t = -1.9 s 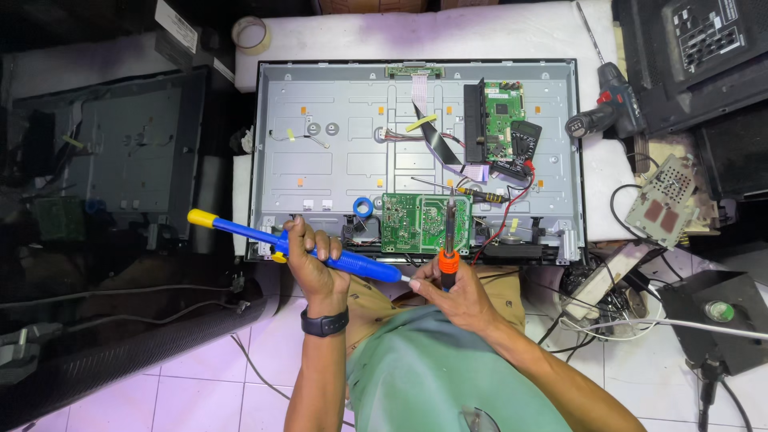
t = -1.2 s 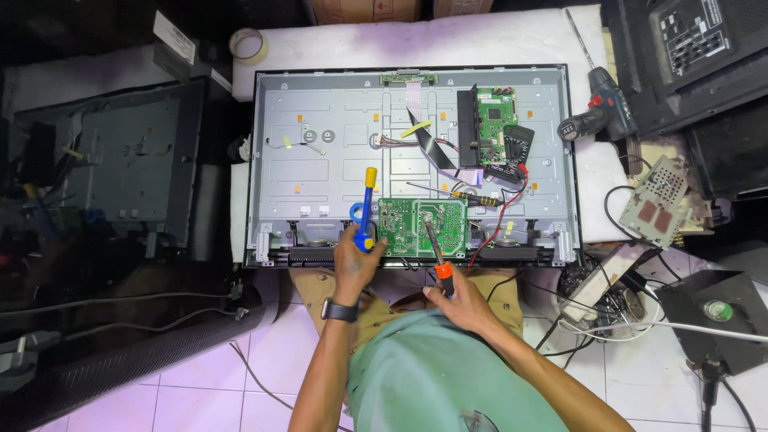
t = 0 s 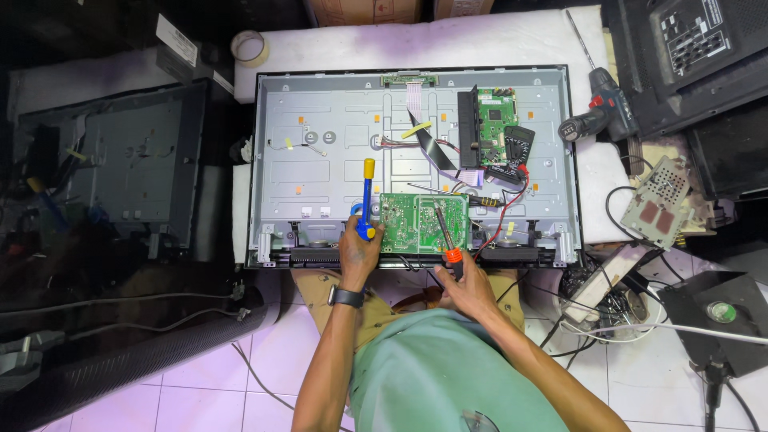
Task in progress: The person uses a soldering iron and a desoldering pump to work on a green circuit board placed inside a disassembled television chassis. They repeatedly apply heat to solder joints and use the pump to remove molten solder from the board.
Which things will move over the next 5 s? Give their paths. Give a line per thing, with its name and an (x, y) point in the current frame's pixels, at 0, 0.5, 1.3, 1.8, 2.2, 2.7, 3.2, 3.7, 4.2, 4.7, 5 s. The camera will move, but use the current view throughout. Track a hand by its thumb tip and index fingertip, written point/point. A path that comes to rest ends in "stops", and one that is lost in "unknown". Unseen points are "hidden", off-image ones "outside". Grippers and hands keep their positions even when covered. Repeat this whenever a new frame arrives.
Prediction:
blue and yellow desoldering pump: (366, 212) (368, 209) (370, 205) (369, 208) (370, 207) (377, 204) stops
soldering iron with orange handle: (452, 254) (445, 255) (451, 259) (463, 244) (458, 240) (439, 254) (440, 253) (429, 257) (431, 257) (439, 250) (443, 247)
right hand: (439, 271)/(449, 267) (437, 269)/(447, 274) (450, 268)/(454, 270) (461, 253)/(461, 261) (457, 251)/(462, 250) (440, 261)/(442, 267) (440, 258)/(443, 267) (427, 266)/(436, 283) (429, 266)/(436, 281) (442, 260)/(450, 270) (445, 254)/(453, 262)

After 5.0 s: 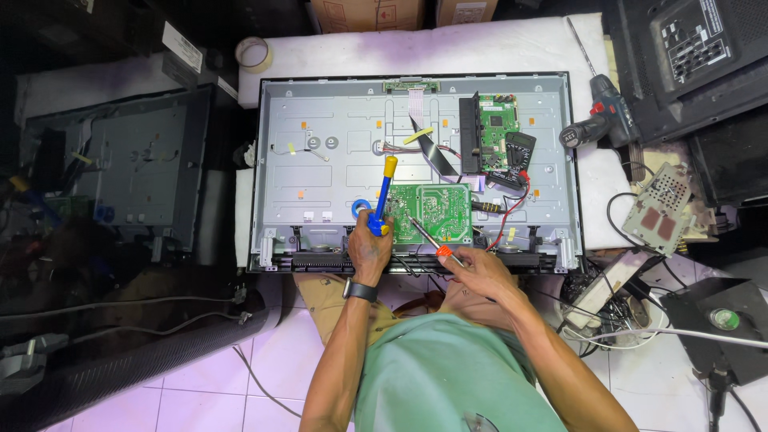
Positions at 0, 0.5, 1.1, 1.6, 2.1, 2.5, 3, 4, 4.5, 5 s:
soldering iron with orange handle: (443, 252) (440, 256) (442, 255) (447, 252) (453, 239) (454, 235) (456, 232) (443, 253) stops
right hand: (445, 258)/(453, 267) (442, 264)/(447, 271) (442, 261)/(446, 269) (448, 253)/(452, 264) (454, 246)/(465, 247) (454, 241)/(463, 238) (459, 236)/(464, 234) (444, 262)/(453, 263) stops

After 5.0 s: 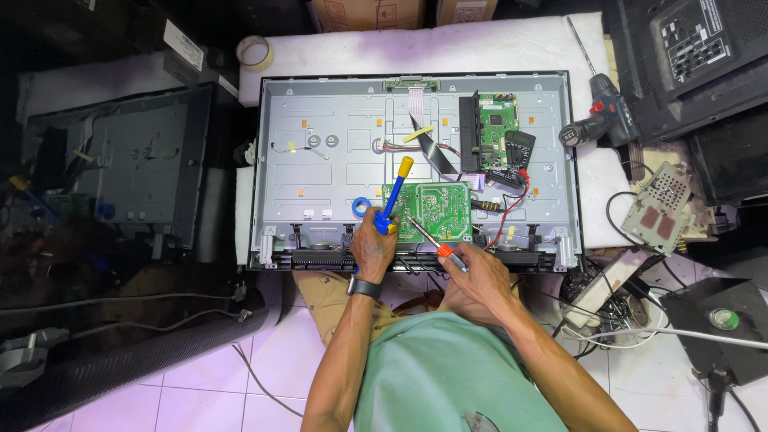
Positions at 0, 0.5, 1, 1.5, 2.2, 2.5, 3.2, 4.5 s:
blue and yellow desoldering pump: (389, 206) (380, 211) (374, 222) stops
soldering iron with orange handle: (443, 251) (443, 252) (445, 250) (444, 250) (445, 243) (450, 245) (440, 253) (452, 231)
left hand: (397, 221)/(385, 215) (389, 227)/(377, 221) (391, 241)/(372, 233) stops
right hand: (443, 262)/(454, 258) (443, 262)/(453, 258) (446, 261)/(456, 258) (446, 258)/(455, 257) (447, 253)/(455, 251) (450, 251)/(457, 249) (443, 260)/(452, 265) (453, 237)/(460, 232)

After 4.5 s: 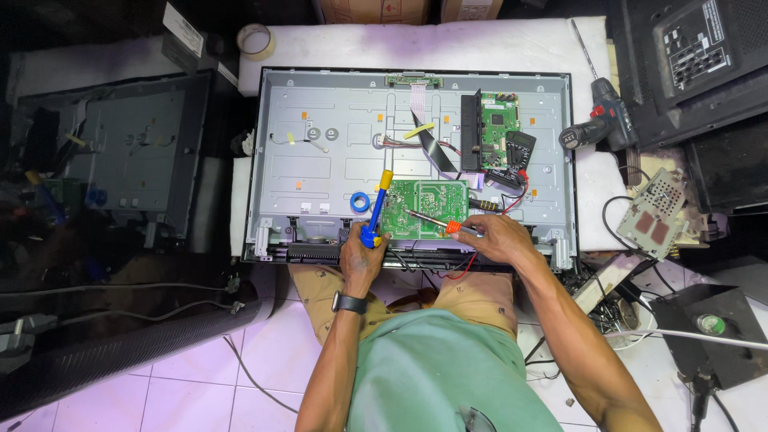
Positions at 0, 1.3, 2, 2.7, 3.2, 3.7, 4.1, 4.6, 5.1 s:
blue and yellow desoldering pump: (374, 220) (374, 219) (364, 226) (406, 310) (414, 310) (342, 233) (345, 212) (353, 218) (358, 218)
soldering iron with orange handle: (451, 228) (449, 237) (445, 242) (466, 225) (458, 223) (439, 248) (438, 251) (439, 247) (447, 236)
left hand: (387, 235)/(372, 230) (388, 236)/(372, 230) (373, 241)/(363, 236) (401, 312)/(409, 296) (424, 315)/(423, 300) (369, 236)/(350, 219) (373, 212)/(346, 196) (383, 217)/(358, 199) (387, 217)/(362, 201)
right hand: (452, 234)/(459, 230) (452, 245)/(459, 240) (447, 251)/(454, 248) (472, 236)/(464, 239) (465, 234)/(458, 240) (441, 259)/(446, 262) (440, 259)/(447, 258) (441, 255)/(449, 258) (449, 245)/(455, 241)

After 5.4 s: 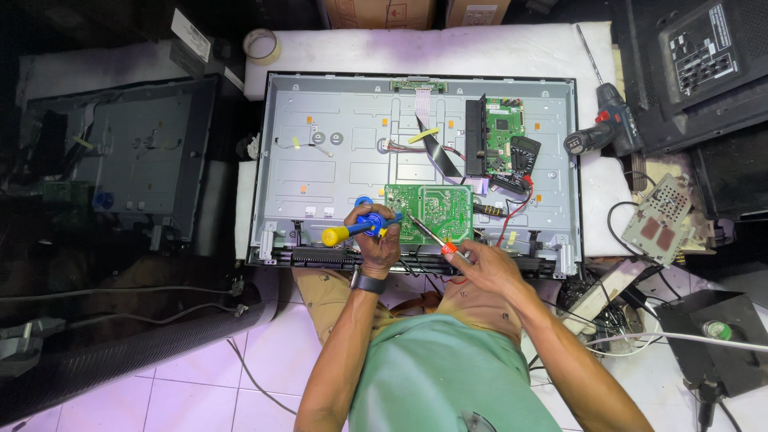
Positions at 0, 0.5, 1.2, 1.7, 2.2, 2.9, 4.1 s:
soldering iron with orange handle: (448, 248) (432, 260) (447, 246) (443, 254) (439, 256) (442, 254) (453, 244)
right hand: (449, 255)/(456, 258) (433, 270)/(443, 279) (450, 254)/(458, 255) (444, 264)/(450, 264) (441, 264)/(449, 268) (445, 263)/(452, 265) (455, 253)/(461, 247)

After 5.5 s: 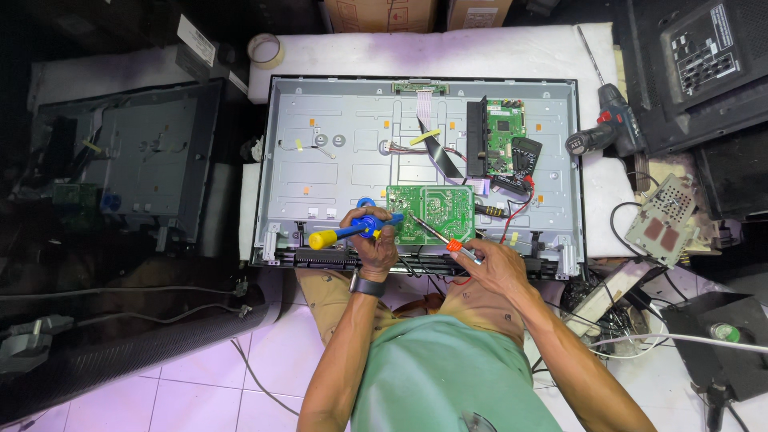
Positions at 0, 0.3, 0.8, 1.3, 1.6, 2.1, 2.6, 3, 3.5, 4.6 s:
right hand: (455, 254)/(461, 248) (454, 257)/(461, 252) (454, 255)/(463, 252) (451, 258)/(478, 230) stops

